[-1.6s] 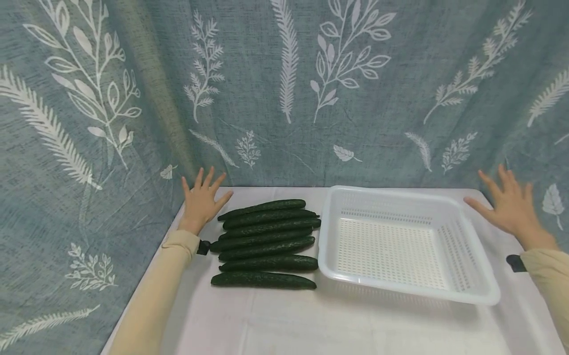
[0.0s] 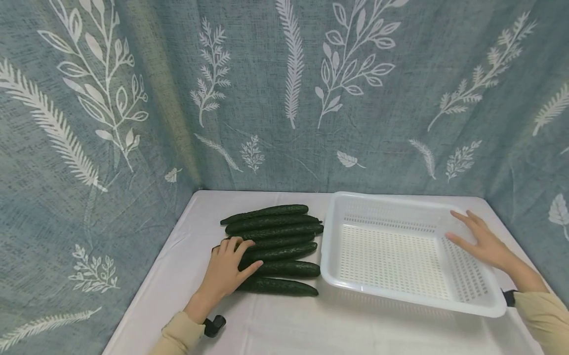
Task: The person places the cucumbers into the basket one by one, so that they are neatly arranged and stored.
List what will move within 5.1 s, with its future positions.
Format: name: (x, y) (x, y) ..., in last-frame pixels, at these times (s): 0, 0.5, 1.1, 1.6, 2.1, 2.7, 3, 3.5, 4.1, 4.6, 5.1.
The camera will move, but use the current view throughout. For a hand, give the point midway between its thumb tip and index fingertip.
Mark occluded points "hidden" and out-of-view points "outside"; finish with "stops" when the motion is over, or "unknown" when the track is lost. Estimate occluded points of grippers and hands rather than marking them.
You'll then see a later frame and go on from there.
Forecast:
dark green cucumber: (266, 285) (266, 285) (266, 285) (266, 285) (267, 285) (264, 278) (264, 269) (275, 252) (302, 238) (322, 231) (338, 222)
left hand: (248, 250) (257, 272) (259, 282) (260, 281) (260, 282) (255, 276) (253, 266) (266, 250) (290, 236) (309, 230) (326, 221)
right hand: (435, 221) (434, 221) (436, 220) (436, 222) (448, 232) (448, 247) stops

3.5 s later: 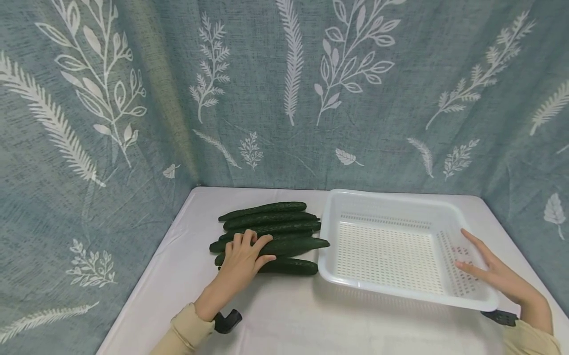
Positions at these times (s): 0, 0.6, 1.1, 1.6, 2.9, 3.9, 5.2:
dark green cucumber: (273, 248) (301, 235) (320, 229) (336, 220) (377, 205) (390, 215) (386, 228)
left hand: (264, 246) (288, 233) (307, 227) (324, 218) (366, 202) (380, 211) (374, 226)

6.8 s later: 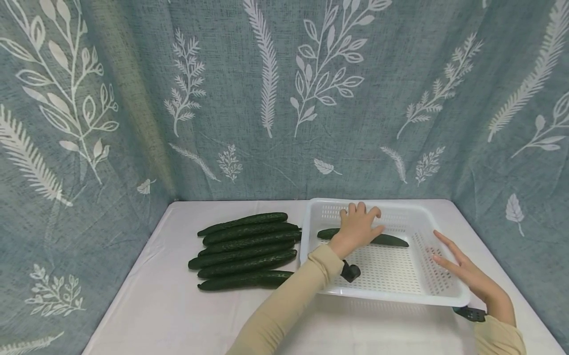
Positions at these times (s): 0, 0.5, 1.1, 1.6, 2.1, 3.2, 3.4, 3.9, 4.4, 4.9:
left hand: (368, 220) (365, 225) (354, 232) (334, 240) (310, 249) (268, 270) (259, 273) (252, 277) stops

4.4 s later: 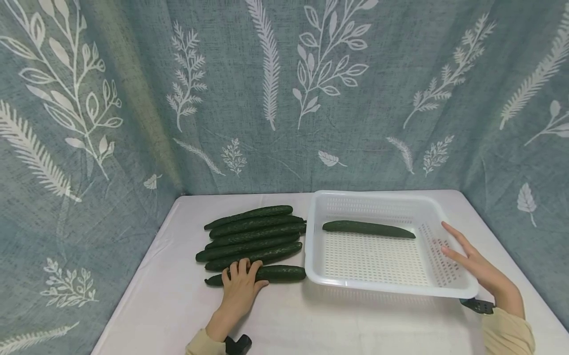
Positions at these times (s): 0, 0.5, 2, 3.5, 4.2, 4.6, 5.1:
dark green cucumber: (255, 275) (253, 275) (255, 237) (328, 218) (359, 217) (368, 217) (372, 226)
left hand: (255, 269) (253, 269) (255, 233) (325, 216) (356, 213) (367, 214) (371, 220)

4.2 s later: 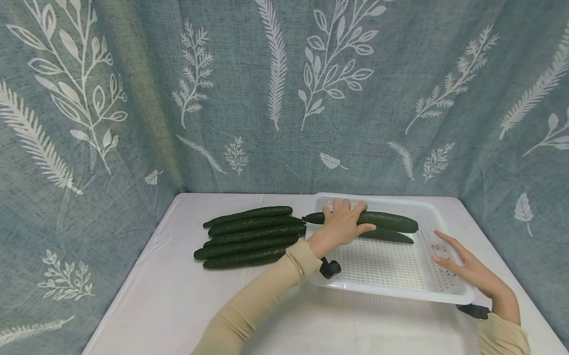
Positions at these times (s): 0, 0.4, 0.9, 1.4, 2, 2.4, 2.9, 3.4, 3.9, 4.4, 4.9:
dark green cucumber: (361, 219) (371, 220) (374, 229) (371, 233) (368, 238) stops
left hand: (357, 216) (368, 217) (371, 224) (370, 227) (365, 233) (365, 232) (368, 228) (360, 217) (347, 215) (331, 223) (310, 233)

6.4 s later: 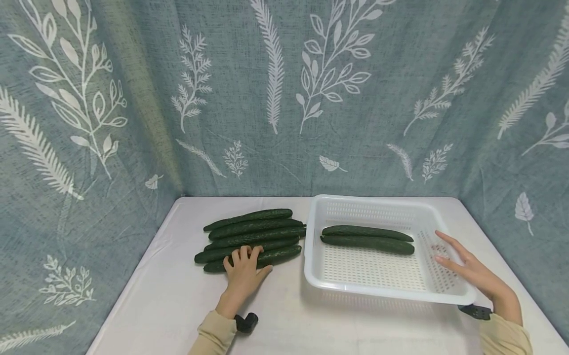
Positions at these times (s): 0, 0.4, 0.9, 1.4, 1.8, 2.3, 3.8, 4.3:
dark green cucumber: (253, 260) (253, 260) (252, 260) (252, 252) (254, 241) (258, 230) (329, 219) (345, 220)
left hand: (257, 255) (257, 254) (257, 254) (259, 246) (259, 237) (263, 226) (333, 217) (350, 219)

